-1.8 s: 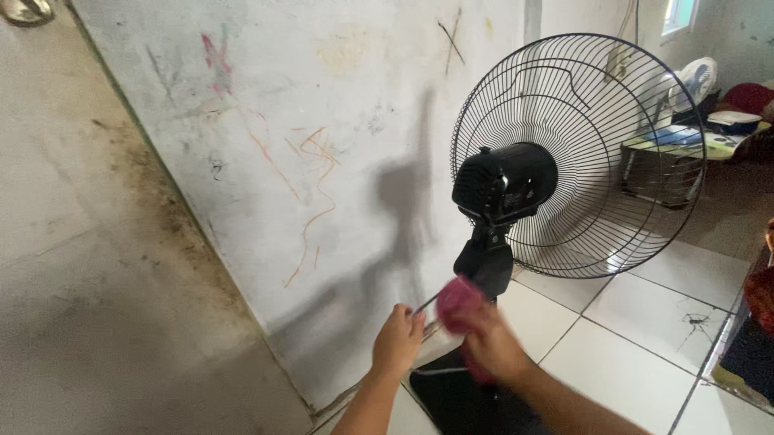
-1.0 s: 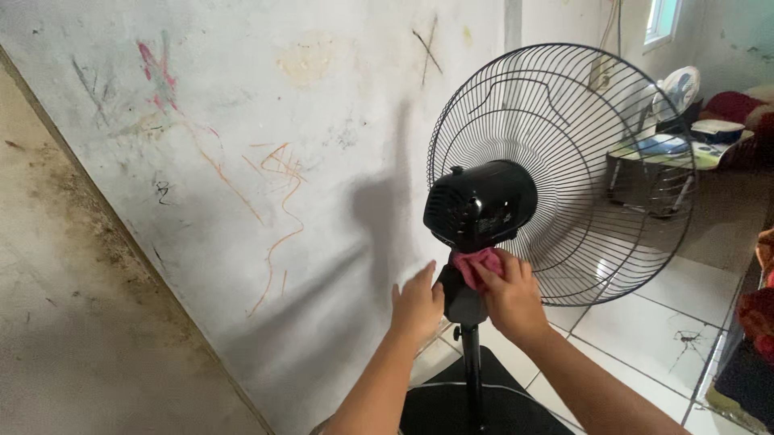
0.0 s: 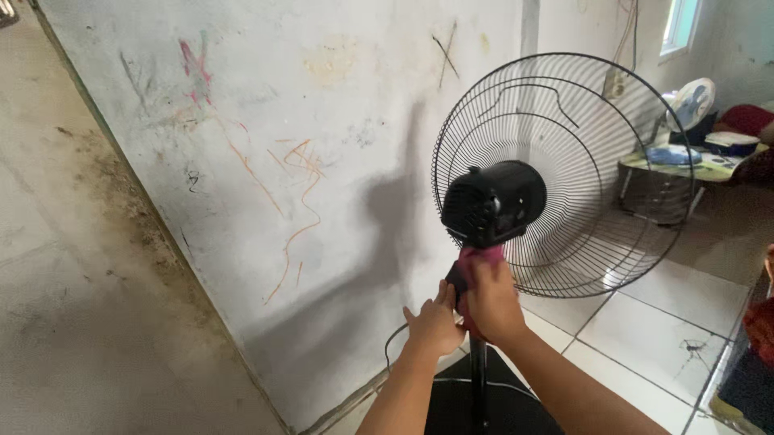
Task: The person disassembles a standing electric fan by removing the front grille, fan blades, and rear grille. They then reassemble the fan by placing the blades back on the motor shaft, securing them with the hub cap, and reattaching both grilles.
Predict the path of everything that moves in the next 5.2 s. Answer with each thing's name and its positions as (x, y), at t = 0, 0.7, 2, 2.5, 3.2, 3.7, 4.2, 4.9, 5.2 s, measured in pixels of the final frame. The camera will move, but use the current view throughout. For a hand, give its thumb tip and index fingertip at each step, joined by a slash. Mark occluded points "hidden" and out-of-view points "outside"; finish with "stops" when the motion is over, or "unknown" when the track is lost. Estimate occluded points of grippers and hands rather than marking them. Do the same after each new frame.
black standing fan: (496, 208) (487, 211) (502, 212) (494, 208) (487, 209) (496, 206) (481, 213) stops
pink cloth: (480, 263) (486, 148) (590, 339) (597, 336) (591, 338) (455, 230) (432, 205) (442, 333) (406, 301)
left hand: (463, 333)/(448, 286) (460, 332)/(451, 283) (498, 222)/(448, 175) (485, 226)/(434, 181) (478, 230)/(423, 189) (452, 254)/(426, 206) (417, 206)/(429, 197) (427, 329)/(436, 326) (400, 305)/(394, 284)
right hand: (477, 295)/(476, 266) (464, 182)/(477, 126) (559, 328)/(553, 307) (598, 296)/(604, 289) (596, 303)/(626, 302) (496, 207)/(461, 192) (479, 214)/(484, 181) (473, 233)/(474, 194) (469, 309)/(462, 290)

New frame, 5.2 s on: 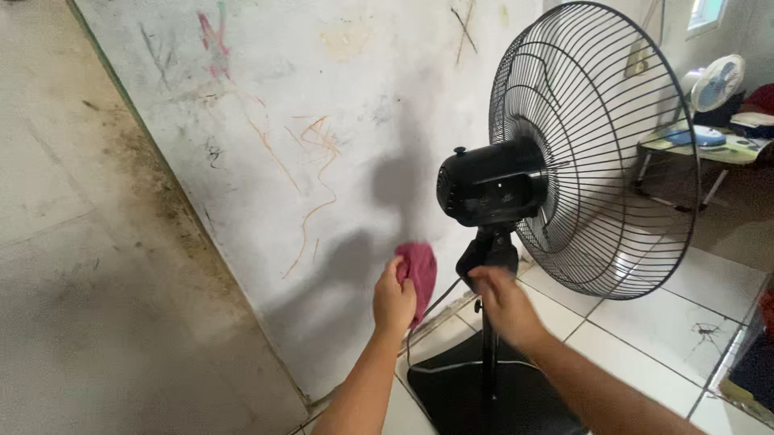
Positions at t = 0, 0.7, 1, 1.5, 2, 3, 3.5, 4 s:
pink cloth: (417, 275) (463, 329) (439, 321) (486, 402) outside outside outside outside
grey power cord: (423, 317) (434, 314) (432, 391) (453, 340) (512, 389) (658, 418) outside (683, 408)
left hand: (412, 280)/(406, 259) (427, 326)/(425, 339) (426, 364)/(427, 369) (431, 362)/(431, 354) (538, 434)/(565, 399) (480, 347)/(476, 346) outside/(682, 420) (567, 376)/(544, 372)
right hand: (480, 284)/(473, 265) (484, 302)/(463, 309) (454, 295)/(444, 297) (478, 364)/(479, 359) outside/(571, 419) outside outside outside

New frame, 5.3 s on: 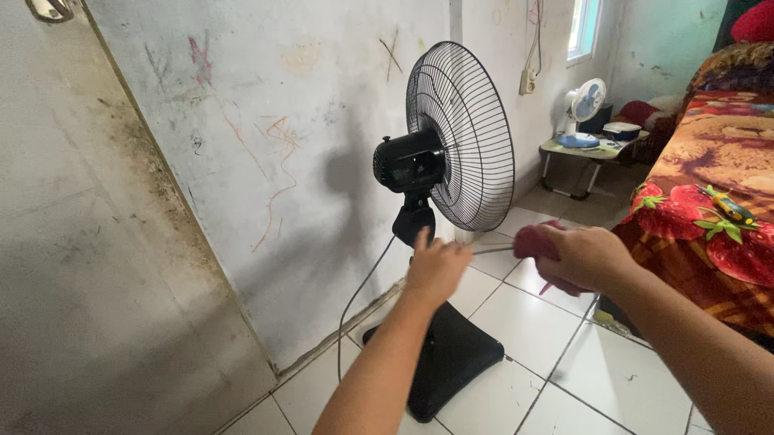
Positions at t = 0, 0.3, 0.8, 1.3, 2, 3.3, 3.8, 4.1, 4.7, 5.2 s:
pink cloth: (541, 250) (587, 254) (522, 262) (541, 284) (533, 327) (427, 260) (432, 269) (427, 301) (470, 324) (419, 348)
grey power cord: (490, 250) (482, 256) (484, 266) (481, 279) (374, 317) (378, 282) stops
left hand: (460, 260)/(465, 255) (393, 275)/(394, 273) (486, 285)/(472, 265) (461, 285)/(446, 288) (507, 313)/(500, 310) (426, 264)/(414, 249) (434, 270)/(414, 253) (416, 301)/(403, 287) (412, 331)/(402, 314) (397, 327)/(384, 313)
right hand: (542, 264)/(538, 235) (583, 264)/(583, 238) (527, 273)/(527, 249) (537, 289)/(535, 273) (515, 322)/(508, 306) (415, 267)/(425, 247) (419, 277)/(423, 266) (418, 305)/(434, 293) (465, 326)/(477, 321) (411, 370)/(420, 350)

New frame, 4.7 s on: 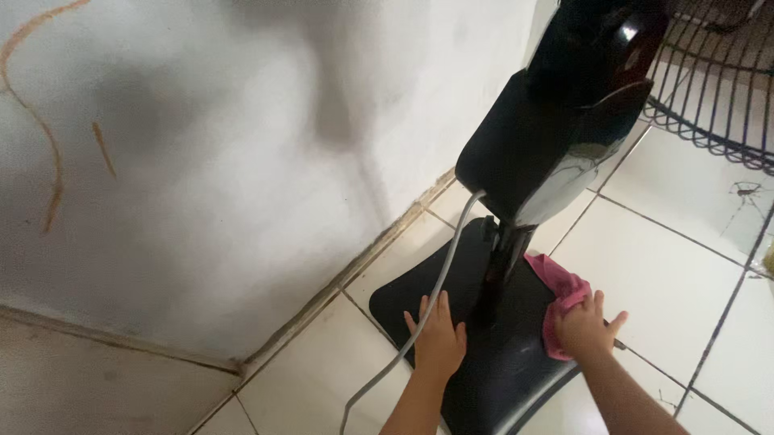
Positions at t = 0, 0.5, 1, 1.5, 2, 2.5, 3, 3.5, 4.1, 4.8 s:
black standing fan: (550, 145) (550, 145) (550, 145) (550, 145) (550, 145) (564, 128) (547, 66) outside outside outside
pink cloth: (561, 302) (472, 348) (472, 245) (371, 317) (547, 361) (469, 258) (543, 302) (598, 377) outside hidden
left hand: (460, 325)/(442, 292) (434, 323)/(410, 295) (382, 311)/(361, 289) (398, 319)/(374, 296) (523, 325)/(469, 289) (515, 301)/(491, 280) (502, 296)/(473, 275) (546, 356)/(508, 314) outside/(589, 364) outside/(663, 416)
right hand: (555, 307)/(574, 294) (458, 390)/(473, 352) (452, 254)/(479, 236) (397, 378)/(394, 340) (552, 406)/(556, 362) (485, 283)/(489, 257) (532, 316)/(547, 294) (558, 363)/(575, 350) outside outside

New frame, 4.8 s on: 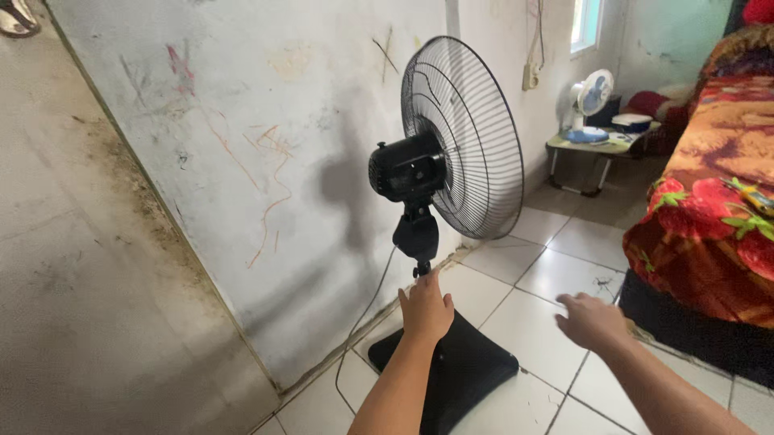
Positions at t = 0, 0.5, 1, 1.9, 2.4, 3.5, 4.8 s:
black standing fan: (411, 173) (411, 173) (411, 167) (422, 167) (423, 164) (450, 181) (407, 174)
left hand: (447, 296)/(434, 269) (420, 256)/(394, 233) (439, 226)/(400, 206) (437, 230)/(409, 206) (428, 233)/(408, 214) (433, 258)/(415, 240) (443, 279)/(435, 279)
right hand: (556, 316)/(560, 301) (457, 263)/(456, 250) (440, 275)/(443, 261) (427, 281)/(435, 269) (426, 275)/(436, 264) (495, 294)/(503, 280) (517, 293)/(518, 277)

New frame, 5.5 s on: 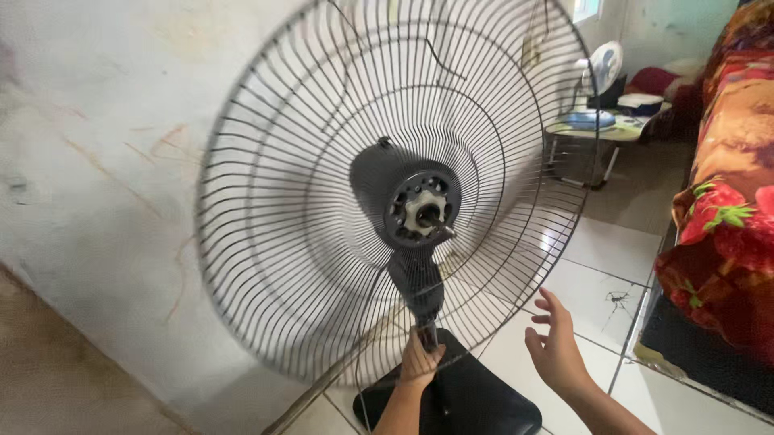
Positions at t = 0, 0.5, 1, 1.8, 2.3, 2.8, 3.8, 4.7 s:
black standing fan: (409, 203) (420, 186) (403, 260) (404, 213) (394, 225) (406, 212) (392, 206) (399, 206)
left hand: (446, 336)/(424, 322) (462, 420)/(444, 390) (282, 349)/(228, 281) (203, 202)/(194, 165) (205, 230)/(187, 185) (218, 228)/(198, 179) (242, 233)/(225, 179) (207, 228)/(193, 186)
right hand: (527, 328)/(543, 287) (544, 332)/(565, 266) (537, 308)/(529, 241) (433, 366)/(451, 308) (433, 367)/(450, 314) (466, 240)/(487, 233) (460, 239)/(476, 236) (423, 225)/(448, 203)

